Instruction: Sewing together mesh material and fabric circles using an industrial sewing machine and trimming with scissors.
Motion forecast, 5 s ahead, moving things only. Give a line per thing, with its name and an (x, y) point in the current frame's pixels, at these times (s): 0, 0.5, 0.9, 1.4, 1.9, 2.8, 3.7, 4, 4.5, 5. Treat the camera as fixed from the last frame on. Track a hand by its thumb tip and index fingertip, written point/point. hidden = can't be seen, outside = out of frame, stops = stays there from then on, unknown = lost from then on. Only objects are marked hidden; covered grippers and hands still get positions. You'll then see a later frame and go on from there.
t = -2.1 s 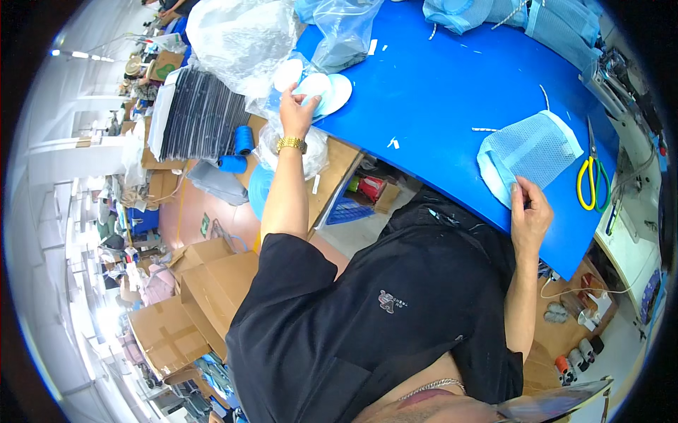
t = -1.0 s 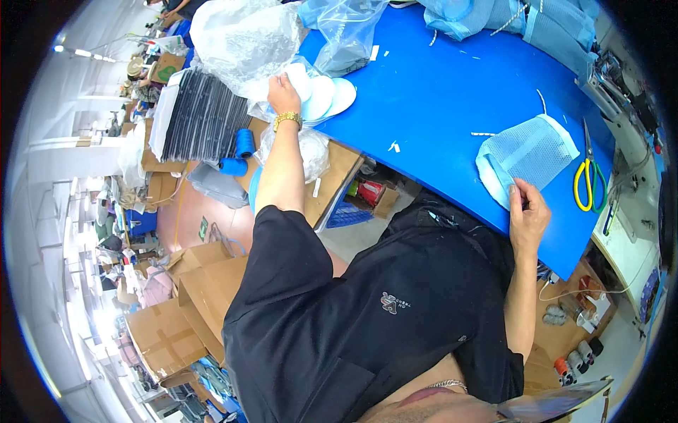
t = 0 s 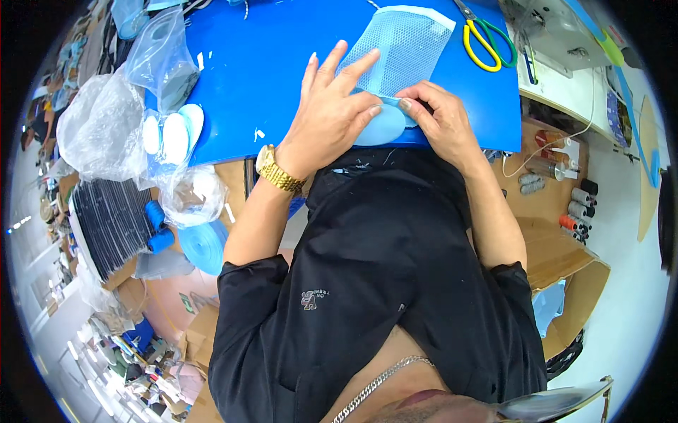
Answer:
light blue mesh drawstring bag: (400, 53) (392, 57) (385, 59) (379, 59) (379, 58) (385, 62) (383, 88) (345, 27) outside outside
light blue fabric circle: (379, 124) (378, 126) (377, 130) (372, 132) (371, 133) (369, 139) (326, 59) outside outside outside
left hand: (374, 108)/(374, 98) (378, 110)/(374, 101) (376, 111)/(367, 104) (372, 109)/(360, 103) (368, 107)/(354, 104) (372, 112)/(369, 101) (332, 11)/(331, 11) outside outside outside
right hand: (403, 104)/(401, 98) (398, 112)/(403, 108) (394, 118)/(400, 112) (391, 115)/(401, 112) (389, 114)/(401, 112) (391, 122)/(400, 111) (362, 49)/(364, 56) outside/(378, 5) outside outside

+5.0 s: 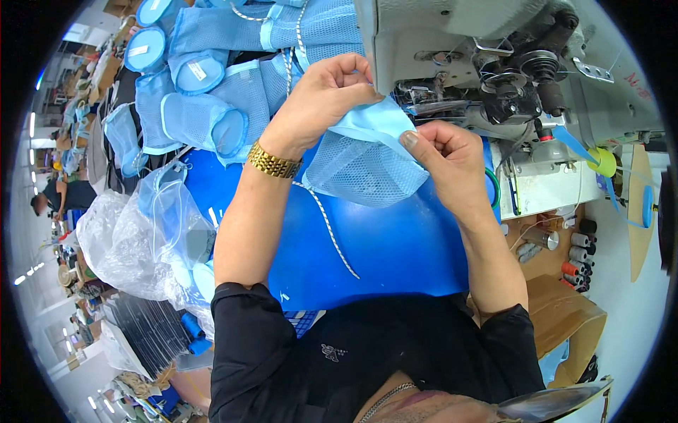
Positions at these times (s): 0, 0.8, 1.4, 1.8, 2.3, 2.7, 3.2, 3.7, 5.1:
light blue mesh drawstring bag: (362, 169) (363, 145) (361, 145) (359, 142) (359, 140) (364, 137) (387, 89) (391, 75) (392, 73)
light blue fabric circle: (375, 122) (369, 106) (367, 103) (369, 100) (370, 100) (387, 100) (431, 49) (439, 42) (442, 42)
left hand: (381, 93)/(379, 86) (360, 77)/(372, 62) (367, 80)/(373, 68) (374, 71)/(381, 54) (375, 70)/(380, 56) (255, 129)/(258, 120) (265, 286)/(264, 281) (231, 308)/(229, 306) (236, 313)/(234, 316)
right hand: (403, 139)/(402, 142) (397, 128)/(389, 133) (396, 124)/(389, 132) (396, 120)/(393, 130) (397, 118)/(398, 127) (401, 119)/(402, 128) (441, 84)/(438, 82) (445, 75)/(437, 78) (448, 75)/(440, 76)

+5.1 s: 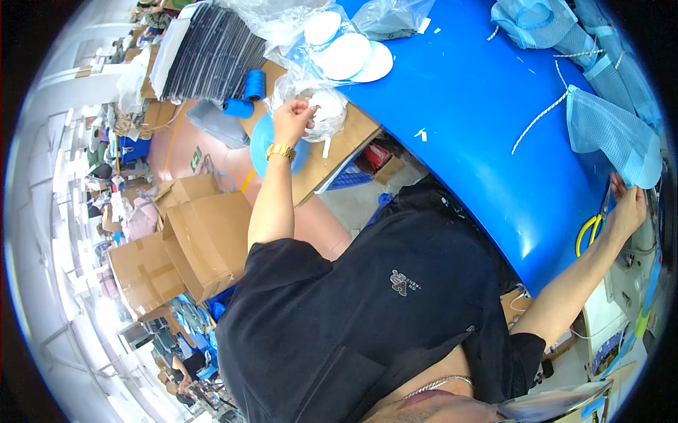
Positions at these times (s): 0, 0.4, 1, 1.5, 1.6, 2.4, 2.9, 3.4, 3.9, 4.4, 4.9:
light blue mesh drawstring bag: (610, 131) (600, 126) (616, 115) (591, 142) (591, 144) (611, 163) (600, 139) (597, 136) stops
light blue fabric circle: (645, 164) (637, 156) (626, 135) (619, 133) (620, 135) (640, 134) (617, 144) (612, 149) stops
small white label: (311, 109) (445, 100) (638, 221) (621, 151) (619, 154) (628, 166) (630, 150) (622, 153) stops
left hand: (315, 110)/(309, 111) (447, 99)/(450, 94) (632, 199)/(644, 218) (617, 145)/(621, 143) (615, 147)/(619, 147) (632, 170)/(635, 159) (633, 143)/(627, 136) (626, 144)/(617, 138) (619, 143)/(610, 134) (628, 149)/(618, 143) (628, 148)/(620, 145)
right hand: (631, 178)/(625, 171) (627, 174)/(621, 166) (611, 160)/(605, 157) (608, 159)/(604, 155) (609, 165)/(608, 159) (624, 170)/(623, 167) (616, 151)/(609, 156) (619, 155)/(610, 152) stops

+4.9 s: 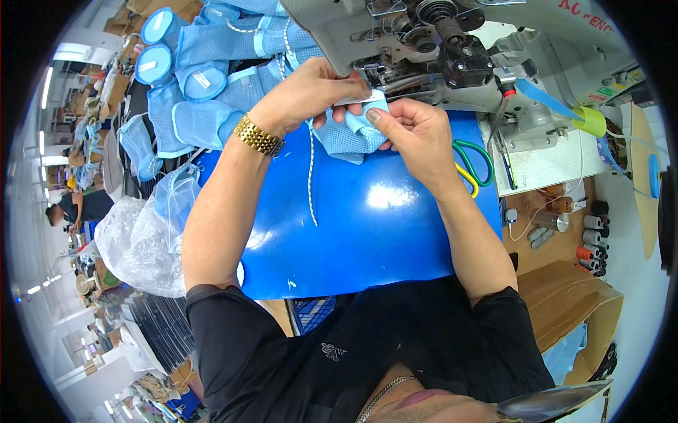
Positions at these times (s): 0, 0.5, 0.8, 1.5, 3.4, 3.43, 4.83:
light blue mesh drawstring bag: (342, 142) (342, 141) (342, 142) (347, 142) (341, 107) (340, 110) (364, 149)
light blue fabric circle: (364, 118) (365, 119) (365, 116) (369, 118) (372, 105) (373, 107) (364, 100)
small white label: (374, 96) (371, 97) (370, 94) (368, 96) hidden hidden (356, 81)
left hand: (369, 90)/(367, 98) (370, 90)/(366, 98) (371, 90)/(366, 97) (370, 90)/(365, 99) (375, 181)/(380, 175) (382, 186)/(388, 177) (349, 120)/(371, 103)

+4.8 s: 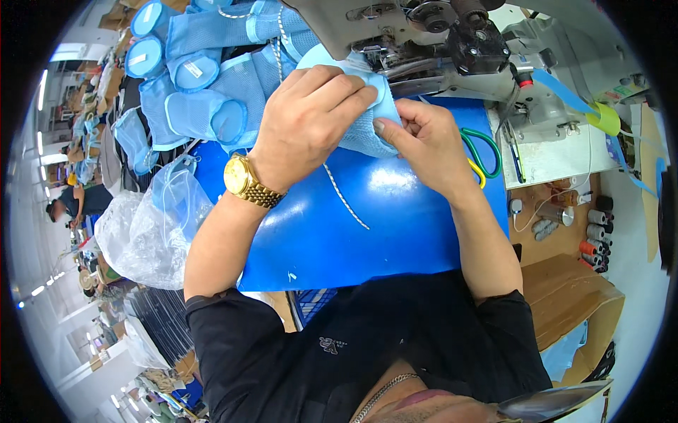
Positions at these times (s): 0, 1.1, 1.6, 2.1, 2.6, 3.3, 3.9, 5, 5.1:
light blue mesh drawstring bag: (366, 137) (381, 125) (378, 124) (378, 124) (375, 120) (374, 115) (363, 117) (365, 132) (368, 129)
light blue fabric circle: (366, 85) (372, 83) (362, 76) (361, 71) (359, 69) (357, 68) (354, 73) (368, 83) (369, 78)
small white label: (357, 65) (364, 65) (366, 66) (358, 60) (346, 63) (326, 53) hidden hidden hidden
left hand: (350, 106)/(374, 89) (368, 96)/(378, 82) (364, 98)/(380, 82) (364, 100)/(378, 80) (359, 101)/(376, 83) (355, 102)/(378, 82) (346, 99)/(365, 81) (351, 105)/(370, 91) (356, 103)/(372, 89)
right hand: (377, 124)/(383, 124) (388, 114)/(398, 116) (387, 111)/(403, 117) (385, 107)/(401, 117) (384, 100)/(393, 111) (389, 99)/(399, 106) (387, 108)/(393, 100) (384, 110)/(377, 98) (384, 106)/(377, 95)

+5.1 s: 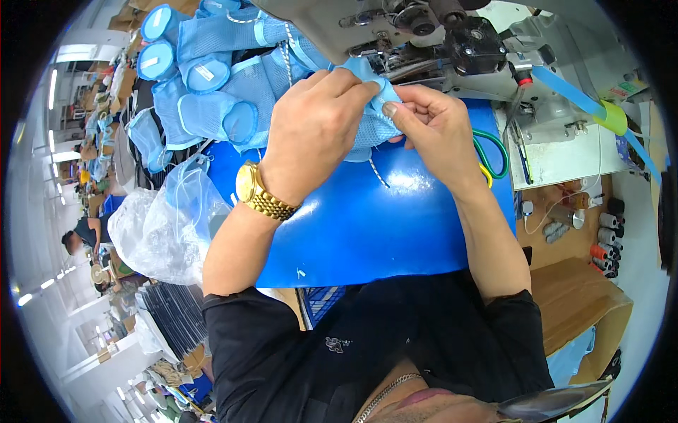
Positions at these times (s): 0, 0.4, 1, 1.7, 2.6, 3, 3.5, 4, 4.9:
light blue mesh drawstring bag: (371, 131) (375, 127) (389, 97) (372, 119) (377, 126) (385, 111) (378, 107) (384, 96) (383, 91)
light blue fabric circle: (371, 81) (362, 74) (344, 65) (364, 80) (361, 73) (351, 65) (362, 73) (353, 67) (341, 71)
left hand: (358, 106)/(373, 92) (361, 106)/(376, 89) (378, 98)/(379, 89) (356, 101)/(361, 86) (361, 110)/(375, 93) (369, 103)/(381, 89) (364, 106)/(370, 96) (370, 104)/(376, 93) (376, 97)/(376, 89)
right hand: (386, 109)/(379, 97) (385, 103)/(385, 106) (387, 102)/(396, 106) (383, 107)/(395, 106) (386, 117)/(392, 122) (386, 107)/(396, 115) (390, 109)/(402, 118) (389, 104)/(400, 117) (389, 101)/(394, 111)

